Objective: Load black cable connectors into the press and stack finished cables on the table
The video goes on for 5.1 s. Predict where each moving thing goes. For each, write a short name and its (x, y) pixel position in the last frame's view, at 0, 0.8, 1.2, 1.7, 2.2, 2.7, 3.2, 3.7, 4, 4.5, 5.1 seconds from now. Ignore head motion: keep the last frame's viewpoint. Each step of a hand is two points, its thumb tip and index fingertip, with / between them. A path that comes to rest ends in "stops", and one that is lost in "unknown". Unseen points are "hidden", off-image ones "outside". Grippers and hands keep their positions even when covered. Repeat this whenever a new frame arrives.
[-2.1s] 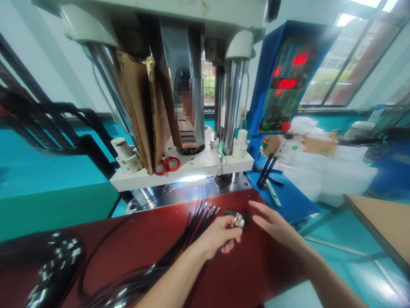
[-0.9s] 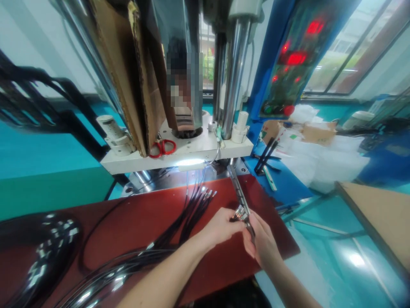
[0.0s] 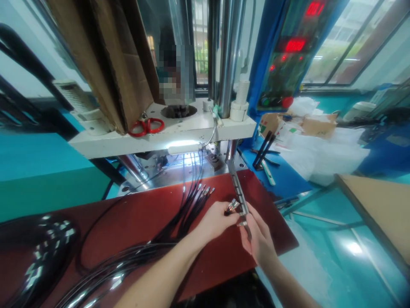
metal connector holder bar: (239, 193) (235, 194) (239, 194) (238, 195) (238, 196) (236, 195) (234, 199) (236, 199) (236, 199) (231, 198) (227, 200)
bunch of black cables with connectors: (220, 220) (218, 220) (219, 218) (219, 218) (220, 219) (218, 220) (218, 222) (218, 222) (217, 223) (213, 225) (208, 227)
left hand: (239, 216)/(233, 221) (238, 211)/(234, 218) (237, 208)/(230, 215) (238, 209)/(232, 216) (239, 213)/(232, 216) (232, 201)/(230, 204) (236, 206)/(231, 213) (225, 195)/(222, 197) (228, 198)/(227, 208) (227, 203)/(220, 210) (226, 200)/(221, 209)
right hand: (247, 211)/(244, 203) (243, 212)/(240, 203) (246, 215)/(244, 204) (245, 213)/(242, 203) (245, 213)/(241, 204) (244, 213)/(242, 204) (243, 215)/(240, 206) (245, 215)/(242, 205) (246, 216)/(241, 205) (243, 218)/(238, 207) (240, 219)/(237, 207)

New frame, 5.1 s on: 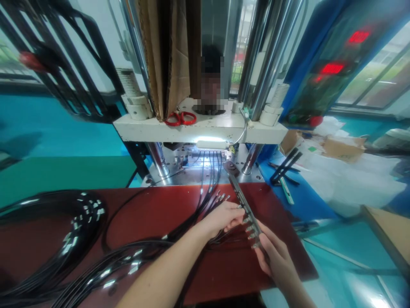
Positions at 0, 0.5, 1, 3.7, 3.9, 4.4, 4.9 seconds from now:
metal connector holder bar: hidden hidden hidden hidden (208, 157) (238, 180) (279, 200)
bunch of black cables with connectors: (211, 185) (211, 185) (211, 185) (217, 180) (221, 191) (249, 222) (266, 257)
left hand: (245, 210)/(239, 219) (241, 203)/(233, 206) (237, 203)/(228, 205) (215, 180)/(216, 176) (223, 179)/(231, 181) (260, 207)/(256, 221) (287, 252)/(278, 267)
right hand: (258, 232)/(253, 220) (260, 232)/(256, 221) (258, 232)/(248, 219) (231, 142)/(228, 147) (234, 151)/(233, 154) (269, 172)/(266, 175) (307, 201)/(303, 202)

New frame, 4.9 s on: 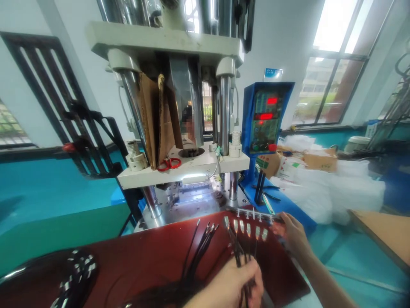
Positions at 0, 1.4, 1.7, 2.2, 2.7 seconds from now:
metal connector holder bar: (254, 216) (262, 234) (258, 232) (265, 236) (265, 236)
bunch of black cables with connectors: (247, 269) (235, 236) (237, 236) (237, 237) (238, 231)
left hand: (256, 256)/(256, 276) (243, 222)/(242, 222) (243, 223)/(243, 222) (242, 224)/(242, 219) (246, 225)/(244, 221)
right hand: (279, 212)/(278, 214) (264, 240)/(265, 231) (257, 233)/(258, 233) (309, 262)/(299, 249) (260, 232)/(257, 227)

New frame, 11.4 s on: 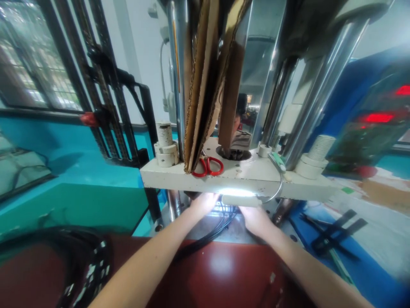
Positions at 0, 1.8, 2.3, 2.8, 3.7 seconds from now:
left hand: (219, 196)/(219, 196) (215, 207)/(225, 198) (211, 205)/(219, 195) (215, 203)/(221, 196) unknown

